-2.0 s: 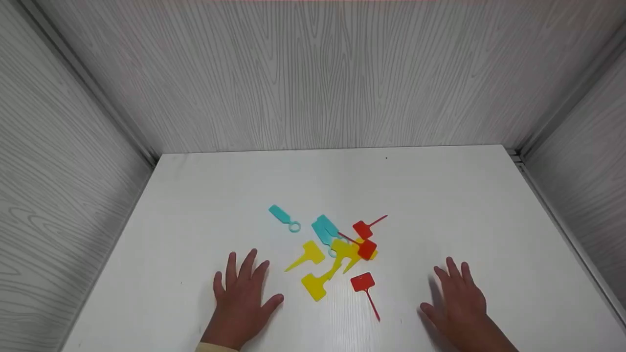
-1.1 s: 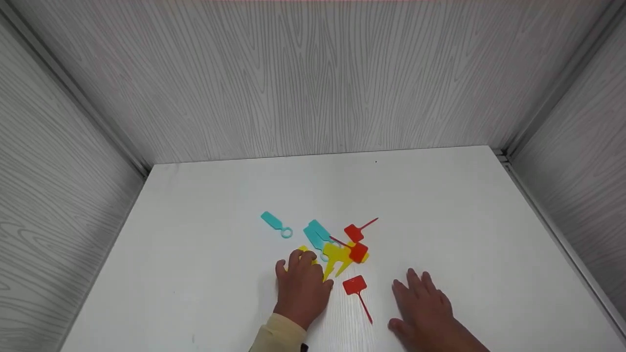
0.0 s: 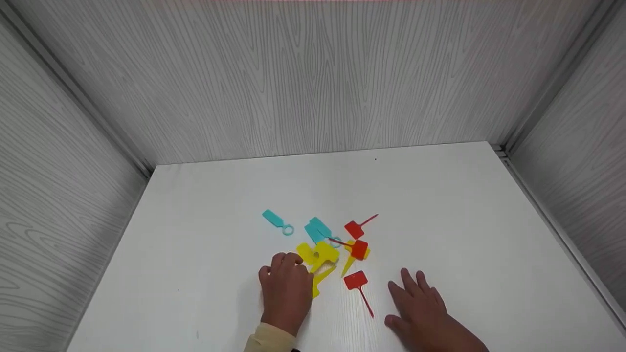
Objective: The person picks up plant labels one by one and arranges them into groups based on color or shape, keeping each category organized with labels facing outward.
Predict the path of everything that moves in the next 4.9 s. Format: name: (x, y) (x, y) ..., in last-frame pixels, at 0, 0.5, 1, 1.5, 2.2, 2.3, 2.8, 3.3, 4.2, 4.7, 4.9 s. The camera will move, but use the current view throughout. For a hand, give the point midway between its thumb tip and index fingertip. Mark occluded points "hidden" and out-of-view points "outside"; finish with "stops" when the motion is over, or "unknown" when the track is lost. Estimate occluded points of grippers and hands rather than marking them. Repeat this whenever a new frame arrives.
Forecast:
yellow T-shaped plant label: (324, 257) (257, 263) (228, 275) stops
yellow T-shaped plant label: (318, 279) (318, 279) (318, 279) (318, 279) (318, 279) (318, 279) (318, 279) (314, 283) (279, 292) (266, 283) (264, 276)
left hand: (303, 271) (243, 280) (217, 297) (210, 288) (225, 279) stops

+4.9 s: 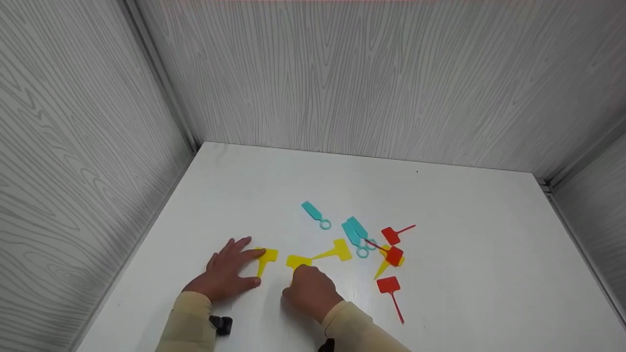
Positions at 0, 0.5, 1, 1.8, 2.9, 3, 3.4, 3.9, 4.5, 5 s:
right hand: (287, 286) (292, 268) (285, 268) (307, 253) (336, 245) stops

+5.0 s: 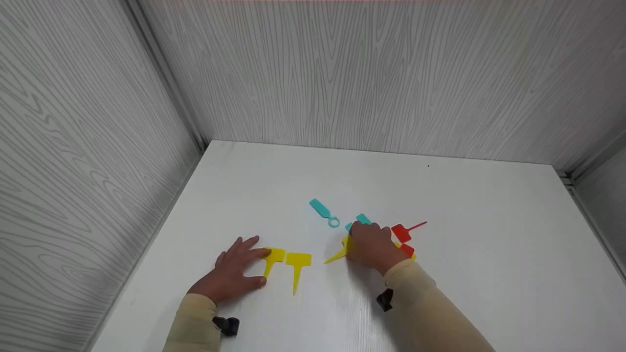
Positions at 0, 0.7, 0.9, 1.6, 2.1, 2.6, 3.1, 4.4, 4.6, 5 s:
yellow T-shaped plant label: (344, 250) (336, 258) (330, 262) stops
yellow T-shaped plant label: (398, 258) (398, 258) (398, 258) (398, 258) (398, 258) (398, 256) (398, 254) (410, 263) (404, 264) (374, 269)
right hand: (346, 244) (331, 251) (324, 255) (318, 259) (321, 258) (359, 249) (396, 255) (410, 269) (404, 271) (375, 274)

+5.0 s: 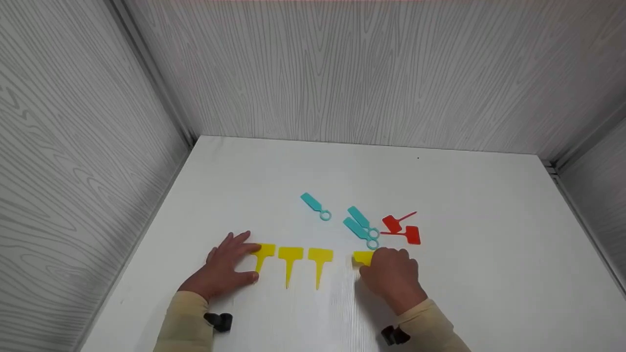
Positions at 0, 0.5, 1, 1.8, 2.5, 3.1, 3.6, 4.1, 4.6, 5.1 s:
yellow T-shaped plant label: (365, 261) (347, 259) stops
red T-shaped plant label: (399, 283) (399, 283) (399, 283) (399, 283) (399, 283) (403, 286) (402, 281) (383, 272) (378, 266) (377, 266)
right hand: (366, 266) (345, 264) (345, 264) (379, 273) (400, 299) (409, 315) (401, 305) (380, 292) (371, 285) (393, 291)

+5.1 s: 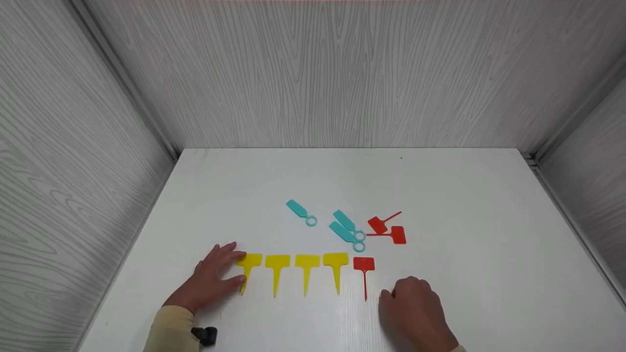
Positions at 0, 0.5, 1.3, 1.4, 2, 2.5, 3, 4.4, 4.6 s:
red T-shaped plant label: (394, 235) (394, 235) (395, 233) (396, 233) (398, 234) (392, 263) (391, 267) stops
left hand: (244, 260) (316, 261) (332, 265) unknown
right hand: (380, 293) (402, 272) (396, 235) (396, 235) (398, 232) (393, 260) (390, 267) (394, 211) (395, 209)

